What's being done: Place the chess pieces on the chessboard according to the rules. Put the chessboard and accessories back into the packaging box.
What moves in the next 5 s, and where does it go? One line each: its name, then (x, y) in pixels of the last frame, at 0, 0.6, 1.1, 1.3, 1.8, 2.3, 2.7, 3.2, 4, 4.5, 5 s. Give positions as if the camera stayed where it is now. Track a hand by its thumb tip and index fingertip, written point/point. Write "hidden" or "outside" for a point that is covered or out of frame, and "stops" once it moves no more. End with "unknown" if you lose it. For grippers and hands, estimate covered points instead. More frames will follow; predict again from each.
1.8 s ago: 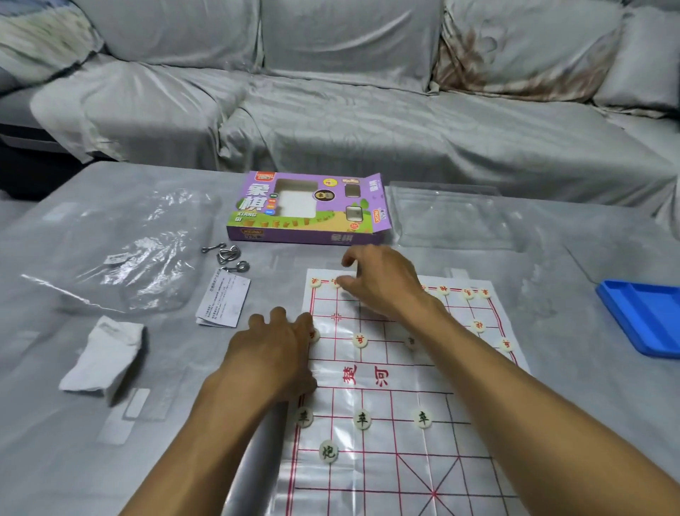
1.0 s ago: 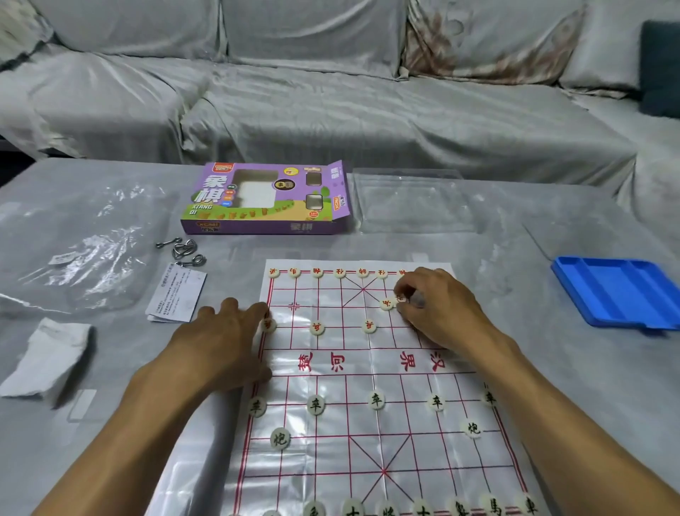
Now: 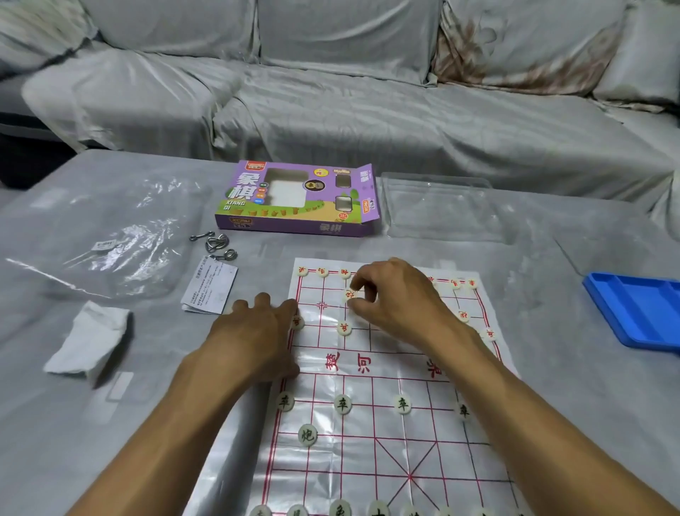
round chess piece with red character: (350, 295) (321, 310) stops
round chess piece with red character: hidden hidden (413, 314) (423, 314) (439, 319) (448, 333) (444, 334) (446, 334) stops
left hand: (302, 363)/(297, 301) (300, 360)/(294, 304) (302, 364)/(300, 303) (302, 364)/(299, 304) (303, 366)/(299, 304) (303, 367)/(298, 305) (303, 368)/(297, 305) (302, 368)/(297, 302) (303, 370)/(297, 304) (301, 371)/(298, 301) (299, 377)/(298, 308)
right hand: (345, 292)/(349, 281) (339, 288)/(336, 273) (412, 315)/(405, 309) (415, 317)/(417, 304) (435, 319)/(425, 311) (442, 333)/(439, 318) (433, 332)/(435, 322) (438, 333)/(435, 319) (469, 310)/(467, 294) (470, 305)/(471, 293) (500, 384)/(491, 355)

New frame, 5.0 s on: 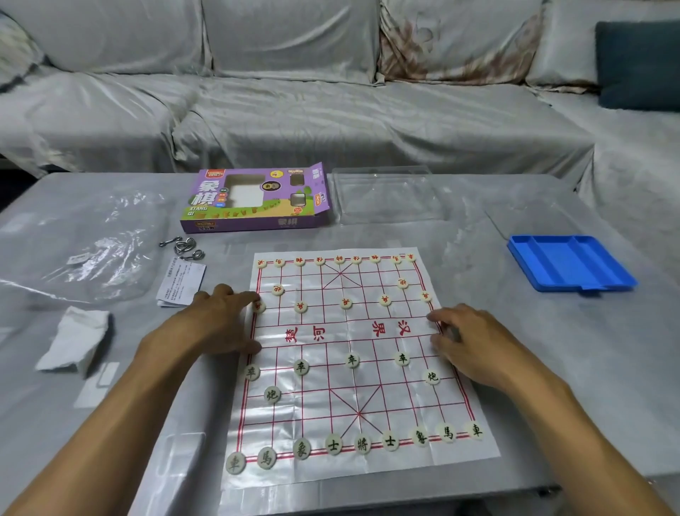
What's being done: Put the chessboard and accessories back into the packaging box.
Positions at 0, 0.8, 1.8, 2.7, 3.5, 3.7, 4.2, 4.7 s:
blue plastic case with clear lid: (571, 263) (571, 263) (552, 324) (549, 332) (544, 333) (541, 330) (560, 336) (560, 336)
folded white instruction leaflet: (181, 282) (181, 282) (181, 282) (181, 282) (189, 276) (183, 277) (384, 253) (529, 306)
left hand: (265, 347)/(261, 292) (270, 321)/(270, 267) (373, 341)/(379, 302) (347, 323)/(351, 295) (201, 292)/(191, 282) (189, 292)/(180, 287) (381, 275)/(389, 261) (542, 325)/(532, 312)
right hand: (430, 330)/(425, 309) (424, 302)/(423, 286) (511, 349)/(495, 350) (485, 323)/(470, 301) (477, 329)/(463, 324) (472, 322)/(458, 319) (503, 290)/(496, 289) (542, 320)/(533, 310)

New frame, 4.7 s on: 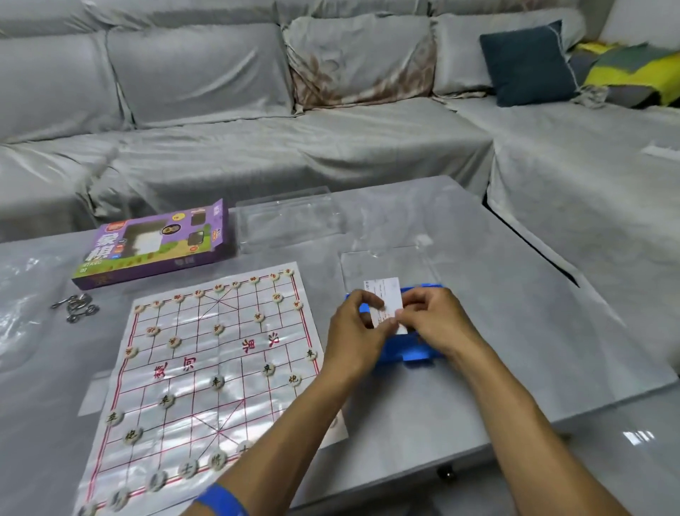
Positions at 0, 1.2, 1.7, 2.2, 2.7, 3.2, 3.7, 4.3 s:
folded white instruction leaflet: (385, 303) (432, 299) (461, 286) (496, 304) (456, 304) (444, 308) (440, 305) (213, 296)
left hand: (394, 319)/(383, 308) (347, 279)/(331, 271) (344, 284)/(345, 272) (346, 281)/(351, 283) (415, 360)/(404, 332) (415, 339)/(403, 334) (408, 334)/(402, 335) (179, 298)/(176, 286)
right hand: (400, 313)/(390, 306) (450, 297)/(444, 297) (468, 294)/(465, 289) (498, 318)/(486, 310) (469, 308)/(465, 302) (457, 307)/(455, 304) (458, 303)/(453, 298) (320, 304)/(317, 305)

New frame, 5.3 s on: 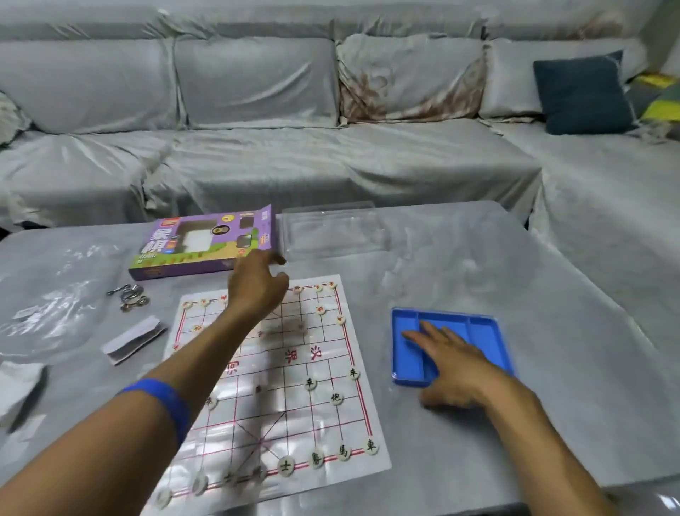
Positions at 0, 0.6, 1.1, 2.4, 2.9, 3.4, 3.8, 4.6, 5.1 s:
blue plastic case with clear lid: (449, 347) (458, 324) (495, 348) (496, 363) (496, 363) (494, 358) (496, 355) (496, 357) (485, 353)
folded white instruction leaflet: (134, 339) (134, 339) (134, 339) (134, 339) (137, 317) (328, 290) (413, 306) (409, 310) (409, 310)
clear plastic packaging tray: (331, 231) (345, 231) (416, 267) (429, 332) (429, 332) (429, 332) (429, 332) (429, 332) (438, 334)
left hand: (284, 275)/(286, 260) (343, 248)/(345, 236) (404, 278)/(406, 264) (217, 331)/(218, 305) (118, 338)/(122, 332) (305, 299)/(319, 290) (403, 310)/(405, 300) (428, 389)/(417, 347) (423, 384)/(413, 344)
right hand: (423, 394)/(405, 326) (436, 350)/(434, 306) (465, 366)/(483, 325) (342, 354)/(345, 327) (332, 351)/(336, 324) (455, 333)/(456, 319) (460, 329)/(461, 321) (480, 329)/(472, 309) (497, 407)/(519, 324)

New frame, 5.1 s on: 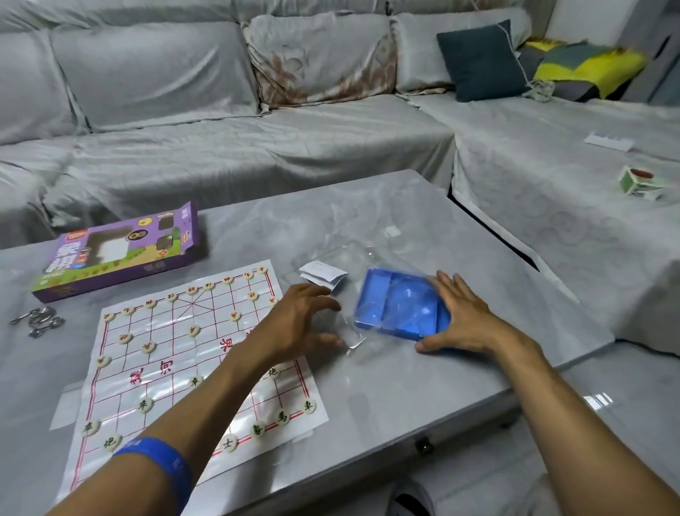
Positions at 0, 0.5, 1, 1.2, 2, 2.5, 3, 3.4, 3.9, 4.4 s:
blue plastic case with clear lid: (404, 304) (446, 296) (390, 265) (346, 270) (366, 271) (353, 278) (351, 283) stops
clear plastic packaging tray: (356, 295) (351, 288) (361, 302) (357, 311) (370, 312) (364, 305) (368, 300) stops
left hand: (348, 341)/(339, 309) (348, 332)/(339, 297) (344, 325)/(340, 296) (291, 250)/(285, 248) (337, 297)/(325, 276) (342, 312)/(319, 271) (339, 311)/(326, 283) (338, 311)/(327, 287) (327, 300)/(313, 280) (326, 305)/(322, 289)
right hand: (416, 348)/(429, 274) (439, 331)/(473, 287) (376, 301)/(419, 260) (348, 317)/(370, 257) (392, 259)/(396, 251) (372, 265)/(382, 253) (338, 288)/(342, 263) (343, 300)/(338, 274) (356, 315)/(349, 284) (342, 302)/(349, 283)

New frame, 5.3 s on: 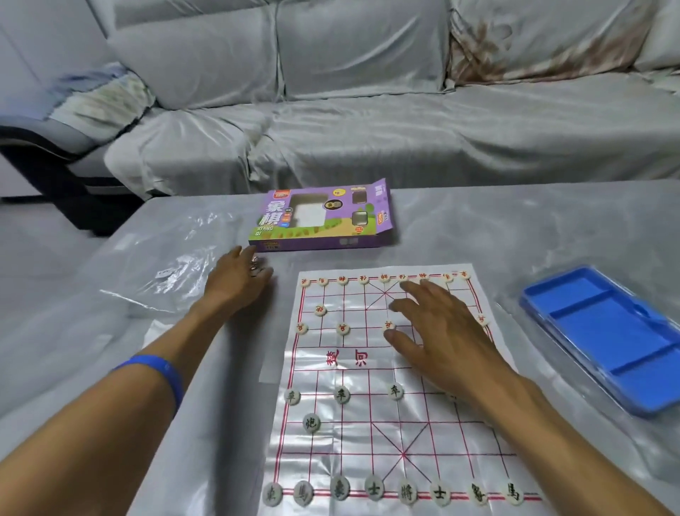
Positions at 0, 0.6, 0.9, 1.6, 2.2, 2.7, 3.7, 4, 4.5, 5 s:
metal wire ring puzzle: (255, 262) (244, 267) (226, 270) (554, 321) outside outside outside outside stops
metal wire ring puzzle: hidden hidden (232, 281) (552, 334) outside outside outside outside outside outside
left hand: (269, 269)/(259, 252) (254, 273)/(254, 264) (237, 271)/(240, 259) (542, 303)/(566, 299) (669, 375)/(660, 337) outside outside outside (495, 306)/(500, 296) (415, 251)/(394, 234)
right hand: (387, 325)/(385, 296) (390, 322)/(387, 301) (392, 319)/(390, 303) (555, 313)/(543, 315) outside outside outside outside (592, 341)/(586, 347) (526, 307)/(516, 310)

